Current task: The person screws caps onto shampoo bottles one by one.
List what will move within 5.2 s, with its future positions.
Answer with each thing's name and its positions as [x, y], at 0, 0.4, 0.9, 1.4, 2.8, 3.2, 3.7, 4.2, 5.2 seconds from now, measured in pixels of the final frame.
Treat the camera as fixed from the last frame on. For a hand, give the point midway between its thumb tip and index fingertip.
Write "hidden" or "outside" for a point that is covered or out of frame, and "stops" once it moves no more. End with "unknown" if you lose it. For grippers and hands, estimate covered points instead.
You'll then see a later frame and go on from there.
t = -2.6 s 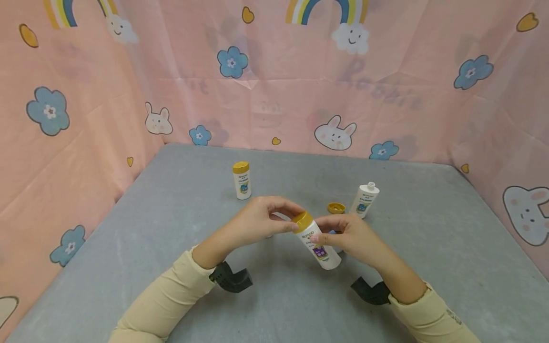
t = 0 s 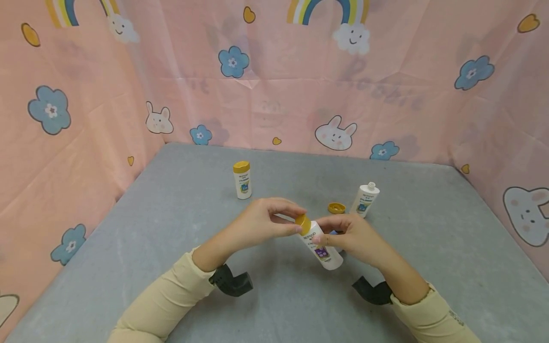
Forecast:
white shampoo bottle with purple label: [321, 247] [321, 246] [320, 247] [321, 248] [322, 250] [322, 251] [323, 254] [324, 260] [322, 243]

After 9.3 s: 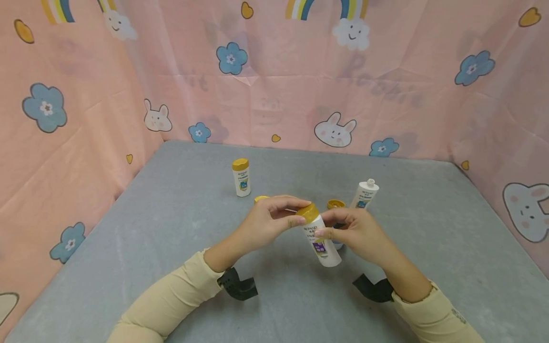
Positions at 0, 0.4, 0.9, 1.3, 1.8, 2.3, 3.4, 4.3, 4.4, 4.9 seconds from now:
white shampoo bottle with purple label: [322, 242] [322, 243] [322, 241] [321, 242] [320, 245] [318, 244] [305, 181] [300, 191] [300, 191] [303, 188]
yellow bottle cap: [308, 213] [308, 213] [309, 213] [309, 214] [309, 216] [309, 215] [305, 161] [298, 173] stops
left hand: [316, 213] [316, 212] [316, 213] [316, 214] [316, 215] [315, 213] [312, 161] [306, 175] [306, 175] [324, 173]
right hand: [321, 226] [321, 226] [322, 225] [322, 226] [322, 228] [321, 226] [314, 168] [310, 178] [311, 178] [334, 161]

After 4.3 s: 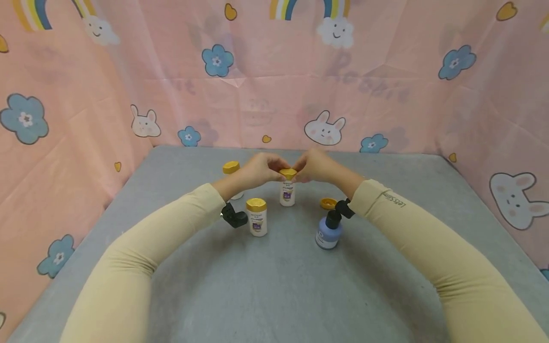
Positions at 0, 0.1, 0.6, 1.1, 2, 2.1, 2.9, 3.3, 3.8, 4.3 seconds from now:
white shampoo bottle with blue label: [352, 195] [352, 195] [352, 195] [352, 195] [355, 195] [355, 195] [363, 180] [351, 189] [321, 217] [311, 230]
yellow bottle cap: [328, 203] [328, 203] [328, 203] [328, 203] [328, 203] [329, 203] [330, 185] [309, 185] [287, 198] [281, 206]
left hand: [296, 174] [296, 175] [313, 173] [335, 191] [337, 201] [338, 202] [338, 185] [319, 187] [296, 198] [288, 205]
right hand: [300, 178] [301, 178] [322, 160] [359, 160] [360, 191] [359, 191] [365, 173] [354, 182] [324, 210] [312, 222]

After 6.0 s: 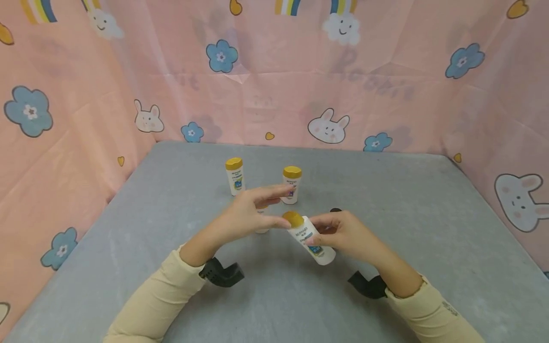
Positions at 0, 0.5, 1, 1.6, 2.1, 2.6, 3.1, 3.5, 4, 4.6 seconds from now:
left hand: [299, 208] [301, 215] [300, 213] [302, 220] [303, 221] [301, 218] [303, 222] [300, 217] [302, 220] [305, 219]

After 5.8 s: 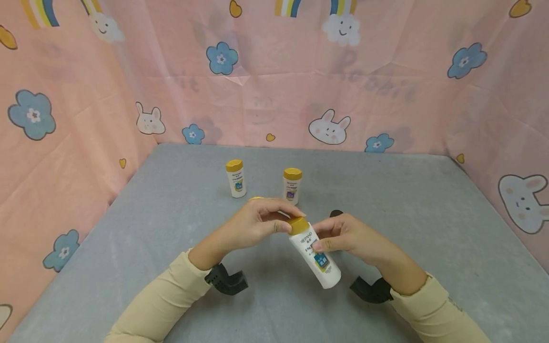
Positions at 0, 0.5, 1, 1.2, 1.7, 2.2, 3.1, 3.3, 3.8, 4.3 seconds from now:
white shampoo bottle with blue label: [316, 256] [315, 241] [317, 242] [317, 247] [319, 237] [318, 240] [319, 241] [318, 242] [317, 245] [315, 252]
yellow bottle cap: [298, 225] [295, 215] [296, 216] [298, 220] [299, 213] [299, 213] [300, 213] [300, 214] [301, 215] [300, 219]
right hand: [314, 241] [312, 231] [313, 232] [315, 237] [316, 230] [315, 230] [315, 231] [315, 231] [316, 232] [316, 239]

